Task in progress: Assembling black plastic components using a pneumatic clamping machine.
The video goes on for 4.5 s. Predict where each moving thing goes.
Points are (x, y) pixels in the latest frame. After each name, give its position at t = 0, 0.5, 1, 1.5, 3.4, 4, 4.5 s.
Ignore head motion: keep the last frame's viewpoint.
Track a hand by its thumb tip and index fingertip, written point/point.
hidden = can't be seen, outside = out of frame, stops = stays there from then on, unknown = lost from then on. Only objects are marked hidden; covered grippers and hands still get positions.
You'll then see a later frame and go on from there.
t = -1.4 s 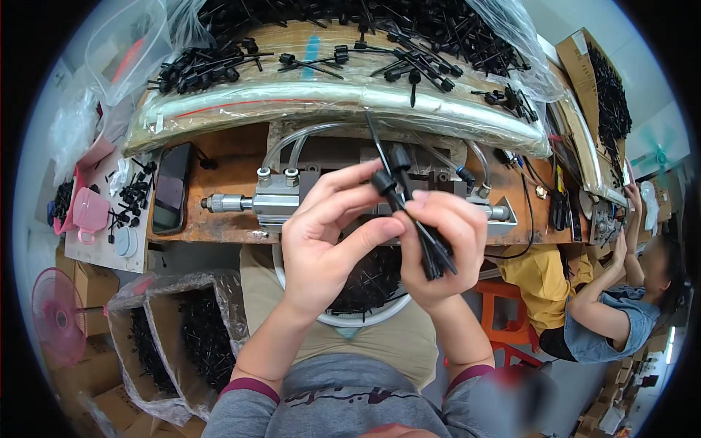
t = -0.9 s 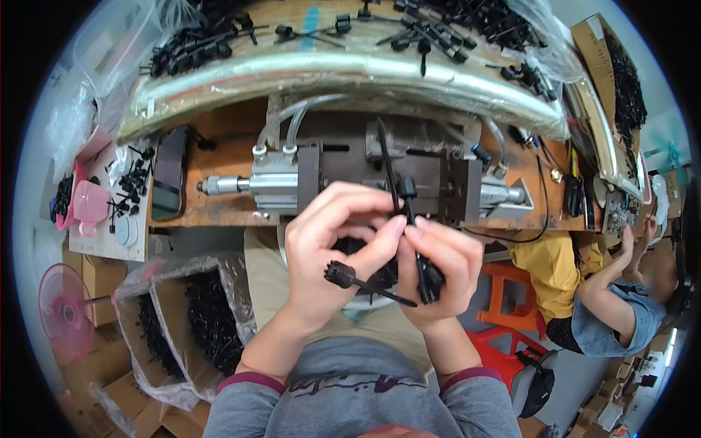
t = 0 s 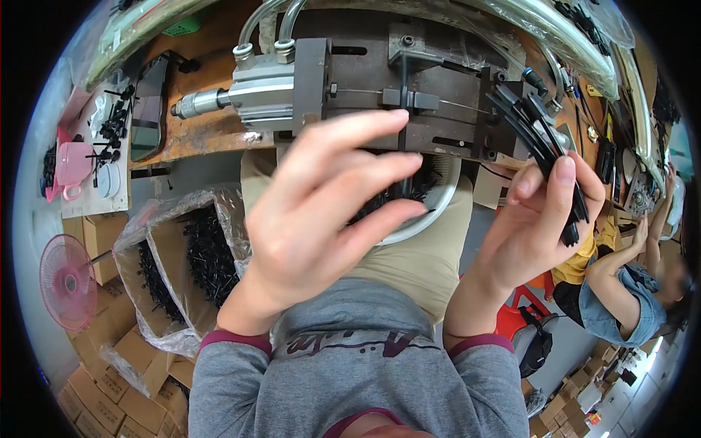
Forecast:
bunch of black plastic stems: (539, 148) (542, 154) (544, 165) (542, 174) (474, 230) (488, 209) (488, 212)
black plastic stem with cap: (403, 118) (409, 96) (408, 123) hidden hidden hidden hidden
black plastic stem with cap: hidden hidden hidden hidden (409, 247) (408, 101) (405, 96)
left hand: (399, 203)/(404, 159) (401, 168)/(404, 144) (393, 204)/(393, 185) (348, 223)/(359, 210) (393, 242)/(434, 221) (393, 174)/(409, 147) (387, 174)/(400, 146)
right hand: (560, 161)/(570, 154) (550, 172)/(564, 166) (556, 181)/(566, 176) (556, 187)/(562, 180) (479, 216)/(484, 199) (494, 198)/(503, 187) (497, 200)/(505, 189)

